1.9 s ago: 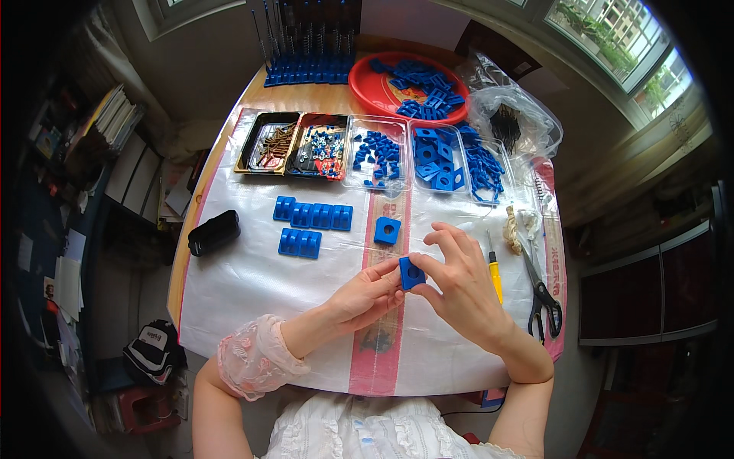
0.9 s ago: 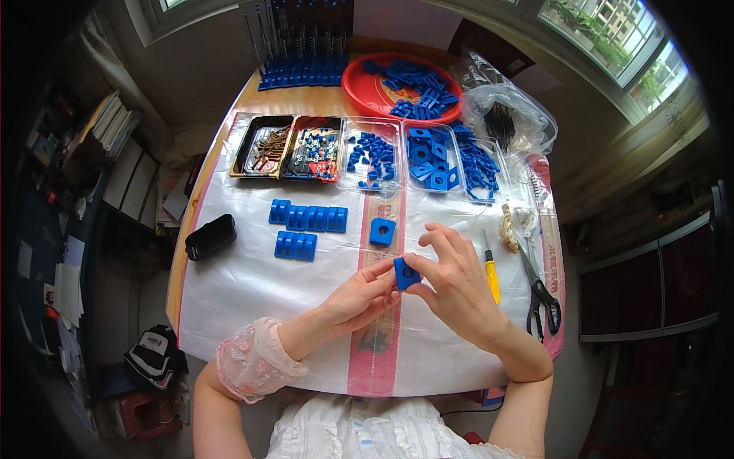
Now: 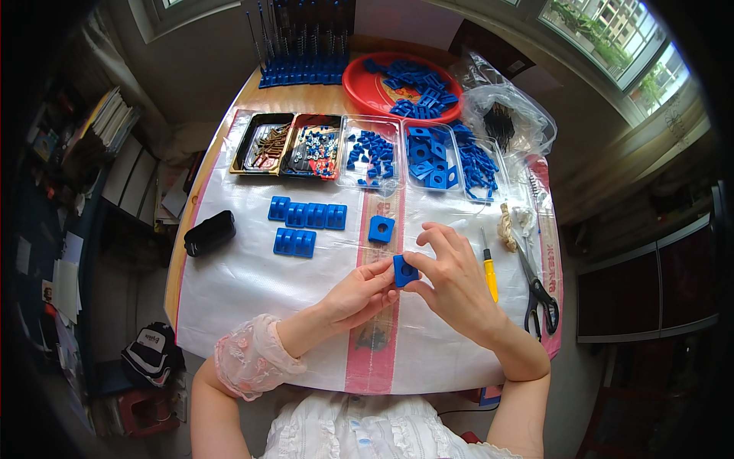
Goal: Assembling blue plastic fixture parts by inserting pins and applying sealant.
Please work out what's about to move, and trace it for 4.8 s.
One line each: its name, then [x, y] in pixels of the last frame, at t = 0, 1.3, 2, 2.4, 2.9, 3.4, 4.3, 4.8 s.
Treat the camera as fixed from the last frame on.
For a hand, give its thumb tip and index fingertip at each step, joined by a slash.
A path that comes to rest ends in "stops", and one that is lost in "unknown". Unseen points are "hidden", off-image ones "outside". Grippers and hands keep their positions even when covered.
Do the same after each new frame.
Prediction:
left hand: [395, 269]/[409, 260] [399, 277]/[416, 261] [401, 277]/[413, 268] [401, 279]/[413, 270] [400, 279]/[413, 270] [401, 280]/[413, 271] [402, 282]/[413, 274] [396, 268]/[411, 265]

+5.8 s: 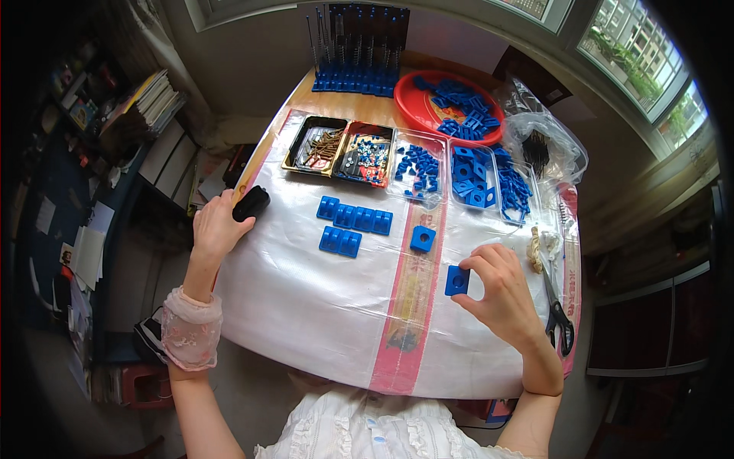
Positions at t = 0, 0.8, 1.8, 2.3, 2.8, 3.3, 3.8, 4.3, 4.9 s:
blue square plastic part with hole: [458, 280] [450, 276] [432, 284] [434, 292] [437, 299] stops
black oblong case: [249, 205] [274, 150] stops
left hand: [249, 222]/[231, 192] [362, 227]/[365, 222] [426, 282]/[436, 277] [428, 286]/[441, 283] [434, 296]/[445, 290] [434, 298]/[446, 291] [437, 302]/[449, 294] stops
right hand: [461, 298]/[468, 273] [453, 293]/[459, 269] [446, 286]/[454, 252] [447, 288]/[439, 284] [446, 296]/[440, 302] stops

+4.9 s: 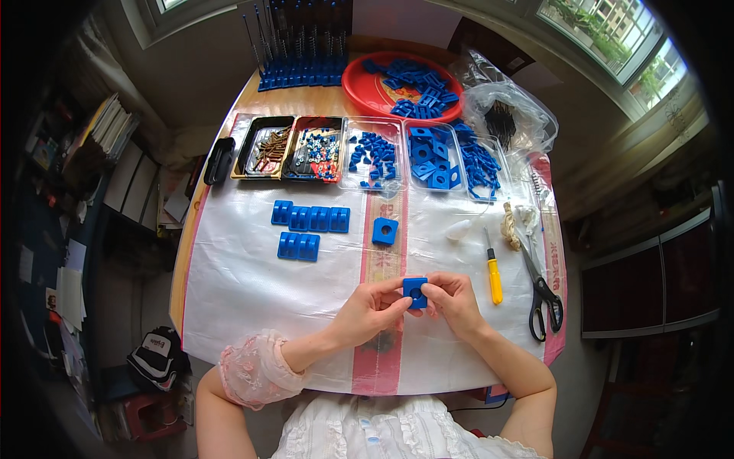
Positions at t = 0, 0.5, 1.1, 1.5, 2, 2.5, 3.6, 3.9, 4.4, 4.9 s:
blue square plastic part with hole: [415, 293] [414, 290] [415, 294] [415, 295] [412, 293] [405, 285] [400, 274] [402, 278] [412, 290] [416, 294]
left hand: [410, 303]/[422, 282] [409, 302]/[421, 279] [411, 304]/[421, 278] [408, 304]/[420, 279] [408, 301]/[419, 281] [402, 291]/[413, 280] [395, 279]/[407, 270] [397, 282]/[408, 273] [406, 299]/[417, 280] [409, 304]/[421, 281]
right hand: [423, 286]/[418, 293] [425, 284]/[417, 291] [425, 285]/[419, 295] [423, 289]/[417, 292] [426, 282]/[416, 289] [427, 293]/[419, 271] [433, 291]/[424, 265] [426, 293]/[418, 266] [425, 287]/[419, 289] [423, 292]/[421, 294]

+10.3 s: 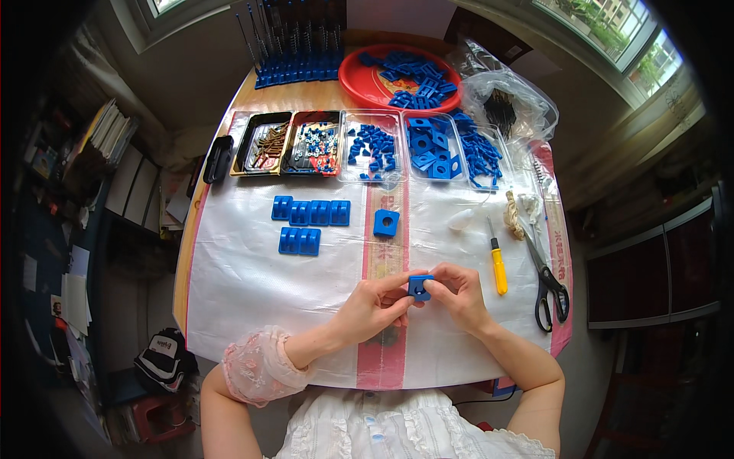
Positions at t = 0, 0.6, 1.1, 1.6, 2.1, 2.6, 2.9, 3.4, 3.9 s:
blue square plastic part with hole: [421, 288] [421, 288] [422, 289] [420, 289] [420, 290] [415, 283] [400, 274] [241, 216] [244, 212]
left hand: [411, 302]/[425, 271] [411, 302]/[425, 271] [412, 302]/[427, 271] [410, 302]/[425, 273] [409, 303]/[426, 273] [409, 285]/[421, 273] [394, 276]/[404, 263] [238, 218]/[237, 215] [240, 212]/[236, 204]
right hand: [427, 285]/[421, 284] [427, 285]/[421, 284] [428, 284]/[423, 284] [426, 286]/[421, 286] [426, 285]/[419, 285] [440, 268]/[421, 283] [436, 266]/[423, 268] [435, 271]/[429, 275] [433, 273]/[426, 276]

